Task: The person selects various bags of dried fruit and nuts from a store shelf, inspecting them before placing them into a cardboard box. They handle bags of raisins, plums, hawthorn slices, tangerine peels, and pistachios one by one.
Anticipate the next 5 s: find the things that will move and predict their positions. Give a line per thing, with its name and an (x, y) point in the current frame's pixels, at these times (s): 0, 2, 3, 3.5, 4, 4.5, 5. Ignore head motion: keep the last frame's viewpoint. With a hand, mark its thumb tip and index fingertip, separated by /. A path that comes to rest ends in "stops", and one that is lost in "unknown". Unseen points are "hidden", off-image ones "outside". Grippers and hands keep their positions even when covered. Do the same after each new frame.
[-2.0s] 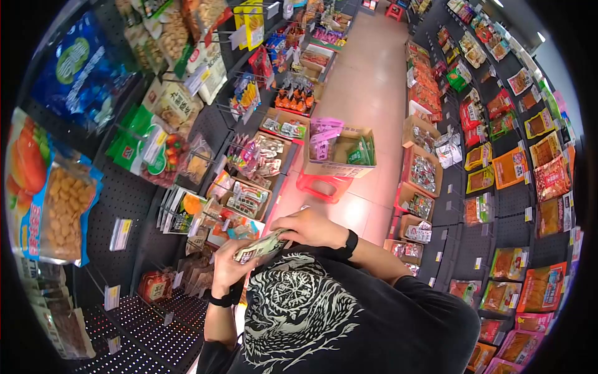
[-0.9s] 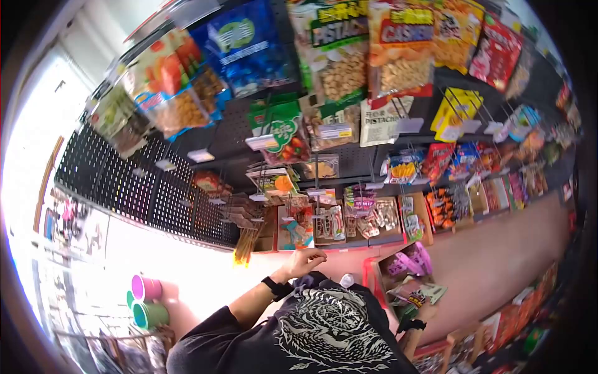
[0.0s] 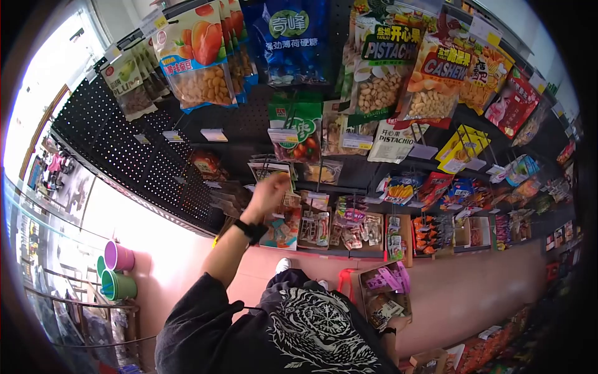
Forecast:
cream hawthorn slice bag: (385, 309) (396, 311) (298, 281) (195, 227) (195, 215) (192, 175) (193, 164)
cream hawthorn slice bag: hidden hidden hidden hidden (227, 193) (201, 205) (201, 211)
left hand: (288, 186)/(287, 180) (247, 267)/(247, 267) (285, 259)/(284, 256) (226, 244)/(239, 225) (212, 229)/(217, 223) (194, 224)/(191, 222) (196, 228)/(194, 226)
right hand: (399, 316)/(408, 314) (383, 322)/(389, 325) (390, 299)/(394, 295) (254, 242)/(257, 237) (234, 246)/(246, 230) (242, 200)/(253, 184) (238, 181)/(249, 167)

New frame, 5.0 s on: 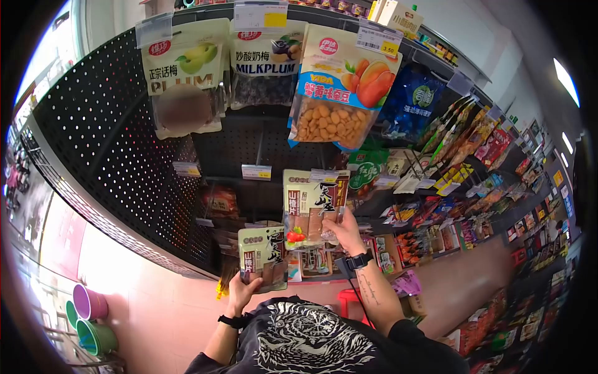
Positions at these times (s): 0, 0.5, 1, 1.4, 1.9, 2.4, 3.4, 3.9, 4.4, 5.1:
cream hawthorn slice bag: (315, 209) (314, 209) (314, 197) (317, 162) (312, 157) stops
cream hawthorn slice bag: (263, 258) (266, 262) (270, 264) (272, 264) (295, 242) (310, 212) (312, 207) (310, 203) (319, 210) (316, 212)
left hand: (261, 279)/(254, 277) (262, 283)/(255, 281) (263, 284)/(256, 282) (265, 285)/(258, 282) (284, 259)/(282, 254) (298, 225)/(296, 218) (300, 213)/(299, 210) (297, 210)/(296, 206) (298, 215)/(296, 212) (310, 175)/(307, 161)
right hand: (324, 222)/(330, 207) (324, 222)/(330, 208) (323, 209)/(331, 196) (317, 193)/(329, 186) (311, 259)/(318, 251) (327, 230)/(332, 218) (328, 220)/(332, 212) (326, 216)/(331, 205) (326, 224)/(334, 208) (327, 227)/(333, 214)

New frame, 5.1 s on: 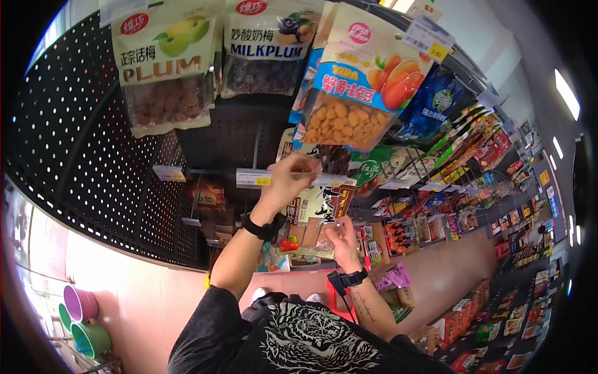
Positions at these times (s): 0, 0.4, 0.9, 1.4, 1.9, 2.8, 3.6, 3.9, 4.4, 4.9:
cream hawthorn slice bag: (315, 213) (318, 213) (321, 205) (312, 171) (308, 157) stops
green raisin bag: hidden hidden hidden hidden hidden hidden (363, 332) (237, 332) (208, 305) (172, 238)
green raisin bag: hidden hidden hidden hidden hidden hidden hidden hidden (274, 264) (289, 277)
left hand: (313, 178)/(310, 162) (317, 186)/(324, 171) (321, 176)/(324, 171) (305, 139)/(303, 135) (306, 210)/(306, 203) (296, 336)/(292, 334) (335, 312)/(338, 289) (246, 298)/(245, 285) (225, 277)/(228, 271) (179, 205)/(183, 199)
right hand: (327, 231)/(334, 216) (331, 231)/(337, 218) (335, 221)/(342, 208) (339, 249)/(346, 236) (382, 317)/(383, 315) (404, 300)/(403, 297) (376, 310)/(372, 306) (289, 298)/(300, 243) (279, 288)/(285, 268) (295, 298)/(305, 277)

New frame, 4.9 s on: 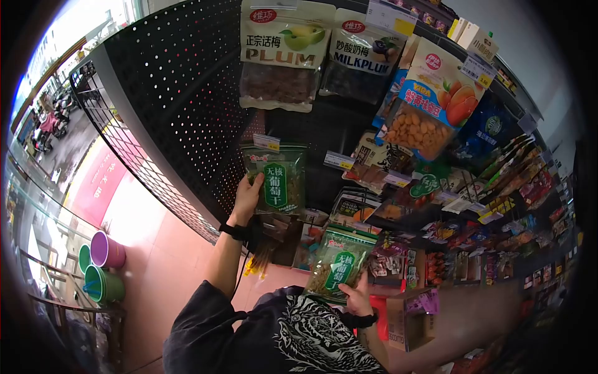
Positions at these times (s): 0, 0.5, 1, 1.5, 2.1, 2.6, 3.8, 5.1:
green raisin bag: (276, 180) (283, 172) (291, 134) (291, 134) (291, 134) hidden hidden hidden
green raisin bag: (339, 265) (340, 266) (346, 268) (297, 207) (274, 174) (282, 147) (285, 138) (285, 138)
left hand: (262, 175)/(266, 171) (266, 160)/(271, 159) (271, 162)/(264, 156) (290, 212)/(287, 198) (266, 177)/(262, 160) (274, 150)/(274, 143) (305, 316)/(306, 314) (329, 282)/(331, 277)
right hand: (340, 285)/(354, 268) (341, 287)/(354, 268) (344, 289)/(359, 273) (328, 283)/(340, 263) (341, 286)/(340, 278) (342, 284)/(341, 277) (429, 300)/(436, 294) (388, 261)/(404, 236)

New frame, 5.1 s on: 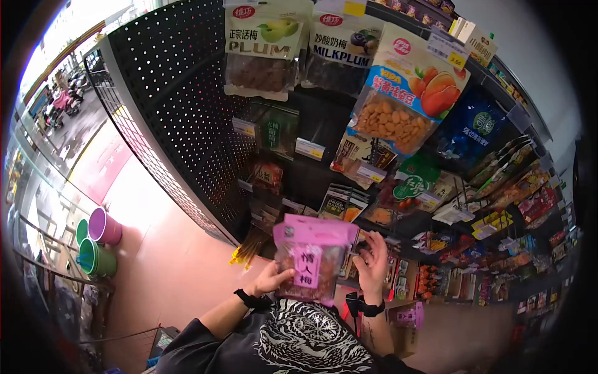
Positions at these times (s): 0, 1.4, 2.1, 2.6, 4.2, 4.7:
pink dried plum bag: hidden (305, 169) (323, 131) (323, 131) hidden hidden
pink dried plum bag: (310, 260) (244, 245) (295, 225) (306, 184) (321, 136) (321, 136)
left hand: (294, 273)/(298, 268) (237, 258)/(237, 252) (279, 234)/(280, 223) (292, 196)/(292, 185) (266, 324)/(268, 327) (331, 316)/(326, 312)
right hand: (354, 258)/(376, 234) (316, 196)/(328, 187) (300, 250)/(308, 237) (317, 208)/(327, 199) (414, 321)/(417, 325) (419, 326)/(420, 325)

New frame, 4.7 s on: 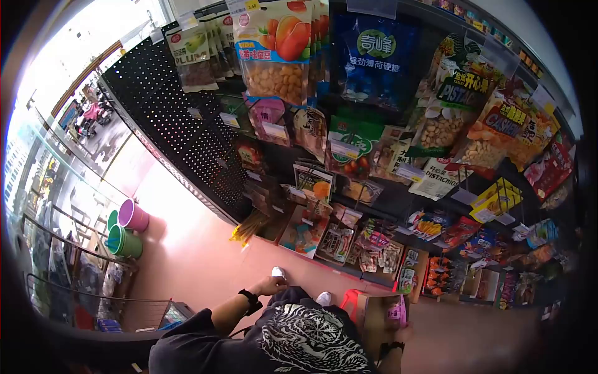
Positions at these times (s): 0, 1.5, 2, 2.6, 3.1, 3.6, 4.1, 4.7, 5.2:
pink dried plum bag: (398, 312) (255, 166) (255, 157) (250, 156) (250, 157) (253, 158) (254, 164) (248, 163) (249, 153)
left hand: (286, 288)/(285, 285) (233, 169)/(233, 160) (236, 159)/(237, 151) (231, 159)/(230, 152) (230, 158)/(231, 152) (232, 159)/(233, 154) (235, 165)/(236, 158) (228, 165)/(229, 157) (228, 155)/(230, 148)
right hand: (404, 324)/(406, 323) (250, 243)/(254, 236) (249, 242)/(254, 237) (253, 244)/(255, 239) stops

